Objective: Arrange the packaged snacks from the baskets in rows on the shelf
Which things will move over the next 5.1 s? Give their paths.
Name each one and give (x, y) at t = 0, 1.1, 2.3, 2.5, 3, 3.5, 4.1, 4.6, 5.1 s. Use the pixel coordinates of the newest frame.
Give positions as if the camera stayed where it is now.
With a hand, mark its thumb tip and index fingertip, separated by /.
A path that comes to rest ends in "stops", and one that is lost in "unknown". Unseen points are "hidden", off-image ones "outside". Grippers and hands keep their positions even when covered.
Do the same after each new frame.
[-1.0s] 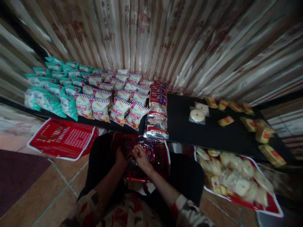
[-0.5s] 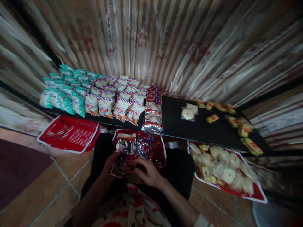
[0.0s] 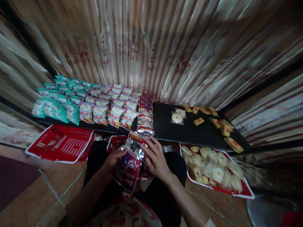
red and silver snack packet: (130, 161) (160, 126) (158, 121) (151, 120) (147, 120) stops
left hand: (129, 151)/(132, 144) (152, 139)/(152, 132) (140, 133)/(139, 130) (140, 134)/(140, 130) (144, 135)/(147, 127) (143, 134)/(146, 127) (128, 145)/(130, 143) (136, 149)/(137, 143) (138, 146)/(139, 146)
right hand: (148, 154)/(141, 146) (163, 132)/(162, 130) (162, 118)/(168, 115) (155, 118)/(160, 113) (151, 119)/(154, 114) (144, 115)/(147, 110) (167, 132)/(166, 131) (143, 144)/(144, 143) (144, 145)/(144, 146)

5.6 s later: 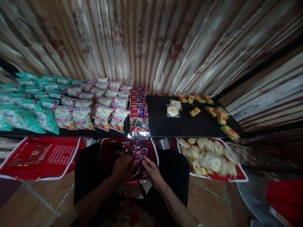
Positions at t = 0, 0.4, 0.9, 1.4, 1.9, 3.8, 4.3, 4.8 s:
red and silver snack packet: (137, 158) (145, 147) (157, 107) (141, 92) (138, 91) stops
left hand: (134, 160)/(135, 162) (139, 145)/(137, 137) (147, 123)/(151, 114) (143, 106)/(143, 99) (143, 101)/(141, 98) unknown
right hand: (141, 161)/(138, 158) (149, 161)/(146, 156) (161, 110)/(160, 110) (143, 94)/(144, 93) (140, 92)/(143, 91) (140, 143)/(143, 139) (142, 141)/(143, 139) unknown

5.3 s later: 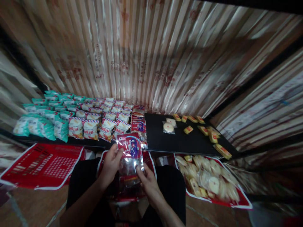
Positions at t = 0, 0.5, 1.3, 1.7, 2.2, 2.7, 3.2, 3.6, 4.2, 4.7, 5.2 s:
red and silver snack packet: (130, 158) (148, 138) (141, 113) (139, 113) (138, 113) (138, 112) (139, 112) (138, 113) (139, 110) stops
left hand: (125, 148)/(124, 147) (142, 142)/(140, 137) (142, 122)/(143, 116) (140, 121)/(140, 116) (139, 122)/(139, 118) (140, 123)/(139, 119) (140, 123)/(139, 120) (140, 122)/(139, 120) (124, 180)/(128, 178) (128, 181)/(131, 180) (127, 176)/(127, 174)
right hand: (137, 167)/(134, 162) (155, 143)/(153, 142) (146, 113)/(148, 112) (143, 113)/(145, 112) (142, 113)/(144, 113) (135, 110)/(135, 109) (134, 111)/(134, 110) (135, 109)/(134, 108) (144, 164)/(143, 163) (133, 168)/(131, 162) (134, 167)/(132, 168)

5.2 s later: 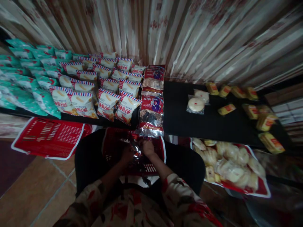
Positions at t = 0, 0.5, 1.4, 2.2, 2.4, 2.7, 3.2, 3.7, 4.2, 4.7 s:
red and silver snack packet: (136, 150) (131, 160) (160, 164) (184, 122) (169, 99) (156, 91) (153, 88) stops
left hand: (134, 152)/(134, 150) (122, 148)/(127, 151) (142, 192)/(144, 172) (161, 163)/(158, 144) (158, 146)/(161, 126) (158, 130)/(162, 114) (159, 121)/(158, 107) (161, 118)/(157, 106) (160, 115)/(158, 105) (158, 119)/(160, 113)
right hand: (141, 145)/(140, 144) (141, 160)/(138, 162) (189, 187)/(207, 164) (192, 127)/(188, 122) (177, 100)/(179, 95) (161, 90)/(170, 82) (158, 93)/(162, 86) (159, 93)/(160, 87) (146, 83)/(152, 75) (150, 81)/(155, 72)

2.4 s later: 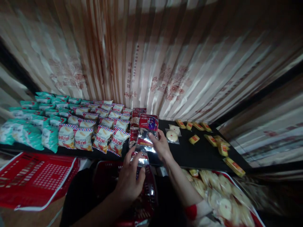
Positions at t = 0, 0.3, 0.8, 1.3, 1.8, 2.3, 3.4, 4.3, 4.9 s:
red and silver snack packet: (147, 132) (140, 127) (138, 125) stops
red and silver snack packet: hidden hidden hidden hidden hidden hidden (121, 193) (122, 198) (111, 188)
left hand: (141, 168)/(142, 152) (142, 157)/(144, 143) (144, 150)/(142, 138) (144, 147)/(142, 138) (144, 145)/(142, 137) (142, 148)/(143, 143) (118, 177)/(115, 176) (112, 185)/(113, 184) (106, 193)/(96, 176)
right hand: (151, 133)/(153, 130) (143, 127)/(149, 121) (141, 128)/(144, 124) (142, 128)/(143, 124) (133, 121)/(137, 116) (135, 120)/(139, 115) (123, 186)/(122, 181) (131, 188)/(128, 187) outside

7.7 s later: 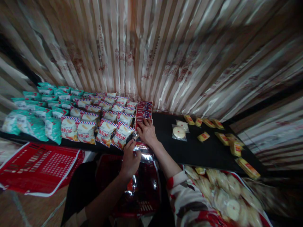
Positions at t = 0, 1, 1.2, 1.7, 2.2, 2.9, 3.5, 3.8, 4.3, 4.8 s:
red and silver snack packet: hidden hidden hidden (121, 198) (124, 210) (159, 161) (153, 143) (145, 140) stops
left hand: (139, 151)/(139, 143) (119, 195)/(120, 192) (118, 208)/(116, 210) (115, 201)/(116, 202) (122, 190)/(126, 188) (151, 190)/(149, 173) (143, 159)/(142, 149) (136, 151)/(136, 142) (134, 152)/(135, 143) (135, 153)/(136, 144)
right hand: (138, 128)/(137, 123) (122, 195)/(119, 190) (122, 199)/(120, 196) (125, 197)/(118, 192) (127, 214)/(125, 214) (166, 172)/(162, 164) (158, 147)/(158, 146) (150, 139)/(155, 134) (149, 139)/(151, 134) (139, 132)/(141, 126)

